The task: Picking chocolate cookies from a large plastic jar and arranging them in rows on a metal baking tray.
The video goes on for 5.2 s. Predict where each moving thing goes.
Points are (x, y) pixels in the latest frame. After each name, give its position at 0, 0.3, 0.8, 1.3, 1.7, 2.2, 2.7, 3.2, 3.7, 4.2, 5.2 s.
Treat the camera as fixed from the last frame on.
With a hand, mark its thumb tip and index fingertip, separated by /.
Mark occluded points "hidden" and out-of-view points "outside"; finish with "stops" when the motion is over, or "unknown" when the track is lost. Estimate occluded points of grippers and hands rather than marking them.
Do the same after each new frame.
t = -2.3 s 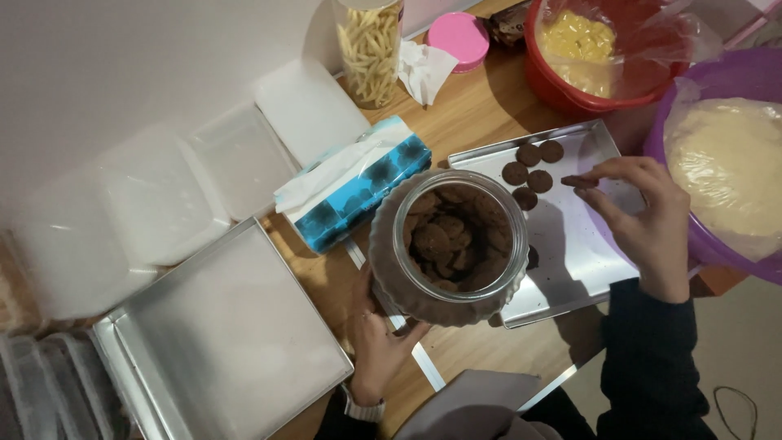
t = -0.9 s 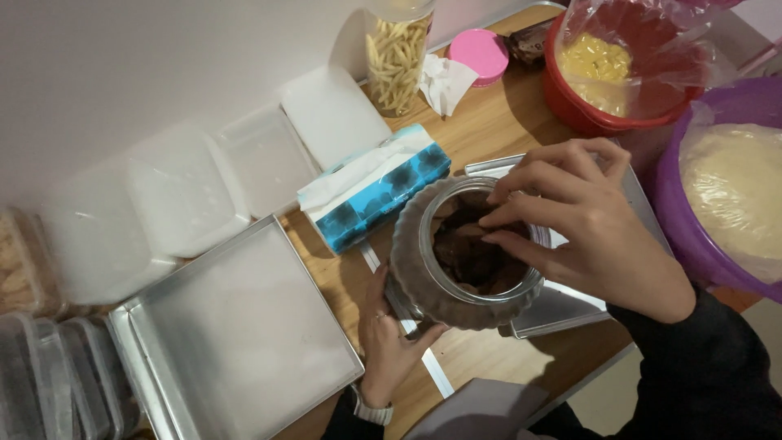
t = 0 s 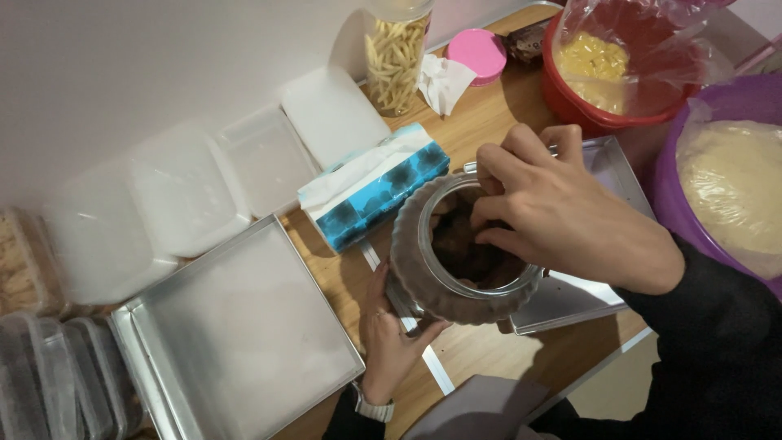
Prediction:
round chocolate cookie: (544, 265) (544, 265) (544, 265) (544, 265) (544, 260) (545, 261) (588, 218) (551, 238) hidden hidden hidden
left hand: (451, 319)/(386, 264) (453, 319)/(383, 259) (451, 318)/(387, 261) (448, 318)/(386, 259) (454, 317)/(398, 257) (450, 317)/(386, 257) (451, 320)/(388, 257) (452, 314)/(407, 264) (454, 316)/(398, 260) (448, 318)/(390, 261) (453, 315)/(402, 261)
right hand: (477, 240)/(487, 227) (490, 239)/(488, 210) (561, 229)/(560, 209) (543, 267)/(540, 238) (539, 267)/(535, 250) (541, 276)/(535, 250) (596, 232)/(584, 217) (524, 225)/(506, 229) (509, 214)/(538, 236) (506, 213)/(538, 234) (523, 243)/(514, 220)

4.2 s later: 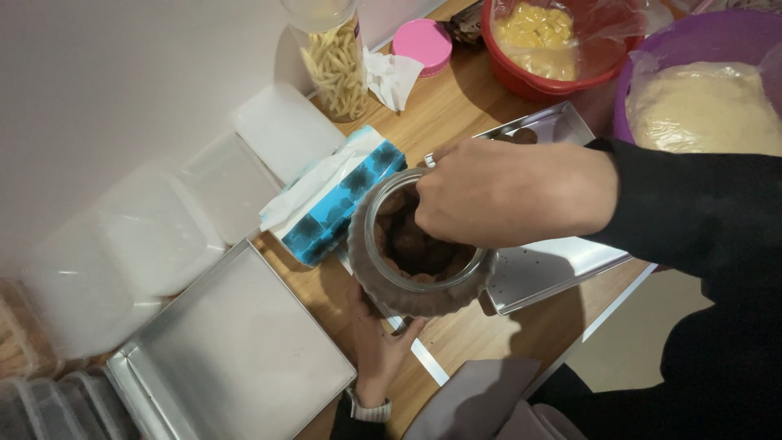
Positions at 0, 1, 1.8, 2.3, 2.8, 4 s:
round chocolate cookie: hidden hidden (520, 196) (511, 189) (520, 164) hidden
right hand: (451, 203)/(484, 219) (493, 225)/(480, 204) (533, 203)/(509, 183) (521, 200)/(504, 177) (514, 186)/(521, 147) (458, 245)/(438, 234)

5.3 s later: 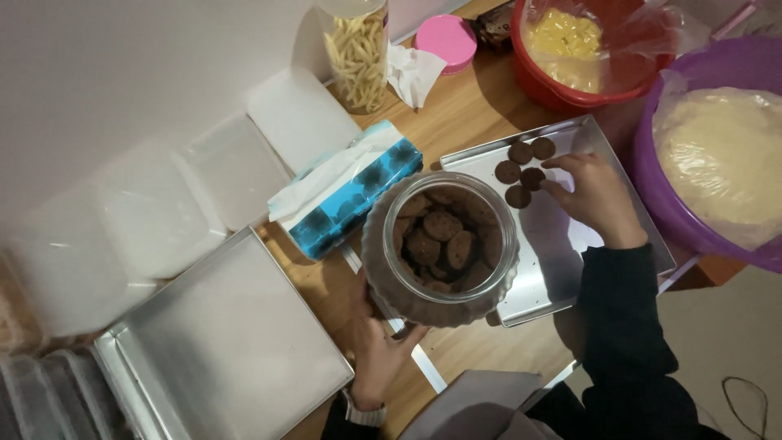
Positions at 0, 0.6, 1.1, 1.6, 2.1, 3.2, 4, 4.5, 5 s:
round chocolate cookie: (533, 178) (531, 178) (532, 183) (536, 190) (515, 193) (527, 184) (433, 235) (437, 229) (437, 229)
right hand: (543, 186)/(543, 167) (536, 191)/(536, 167) (535, 195)/(538, 176) (533, 198)/(531, 187) (520, 199)/(521, 191) (526, 197)/(526, 184) (454, 269)/(430, 248) (546, 214)/(510, 195) (557, 164)/(561, 143)

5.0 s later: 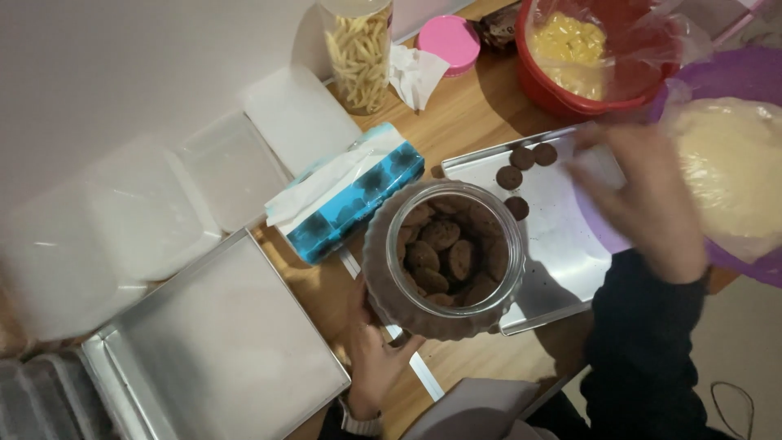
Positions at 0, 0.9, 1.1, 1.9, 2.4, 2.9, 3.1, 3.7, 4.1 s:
round chocolate cookie: (517, 208) (519, 207) (517, 198) (515, 171) (524, 164) (525, 173) (527, 164) (533, 164) (545, 131)
right hand: (567, 172)/(572, 151) (517, 220)/(532, 200) (513, 213)/(520, 183) (517, 185)/(514, 164) (522, 176)/(519, 164) (530, 183)/(534, 171) (531, 180)/(531, 164) (533, 175)/(539, 165) (559, 145)/(561, 126)

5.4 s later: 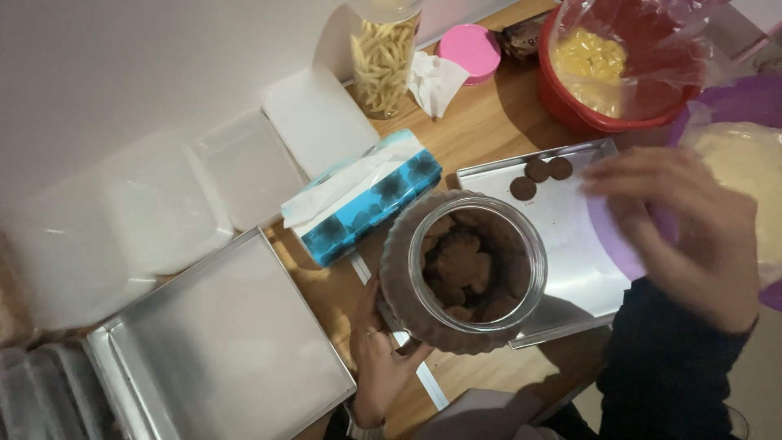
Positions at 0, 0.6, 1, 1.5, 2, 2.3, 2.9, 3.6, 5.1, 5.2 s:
round chocolate cookie: (523, 188) (522, 188) (524, 183) (558, 162) (547, 177) (556, 167) (565, 167) (559, 169) hidden hidden
right hand: (618, 200)/(588, 190) (532, 209)/(518, 179) (521, 199)/(526, 169) (548, 174)/(559, 154) (539, 191)/(551, 165) (545, 182)/(558, 149) (549, 177)/(559, 154) (546, 176)/(555, 152) (508, 272)/(461, 238) (525, 266)/(482, 233)

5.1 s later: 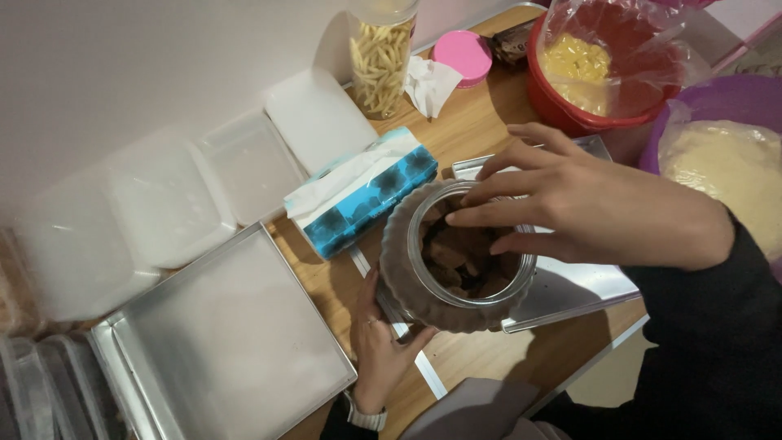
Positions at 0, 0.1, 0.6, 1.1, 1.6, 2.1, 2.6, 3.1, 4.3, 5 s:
large clear ribbed cookie jar: (456, 257) (457, 257) (452, 258) (450, 261) (449, 259) (448, 256) (450, 250) (448, 248) (437, 244) (442, 243)
round chocolate cookie: (530, 169) (530, 169) (530, 169) (536, 170) (560, 149) (563, 153) (584, 136) (447, 250) hidden hidden
round chocolate cookie: (552, 162) (552, 162) (552, 162) (552, 162) (552, 162) (552, 162) (552, 162) hidden (550, 159) (536, 163)
left hand: (441, 326)/(373, 270) (440, 325)/(373, 269) (440, 322)/(377, 268) (439, 325)/(375, 268) (437, 326)/(378, 273) (443, 327)/(395, 304) (447, 328)/(377, 268) stops
right hand: (498, 252)/(453, 220) (513, 244)/(472, 212) (567, 157)/(565, 142) (538, 181)/(542, 158) (566, 158)/(571, 140) (570, 156)/(570, 152) (579, 140)/(590, 124) (468, 241)/(461, 231) (546, 169)/(558, 156) (533, 174)/(534, 146)

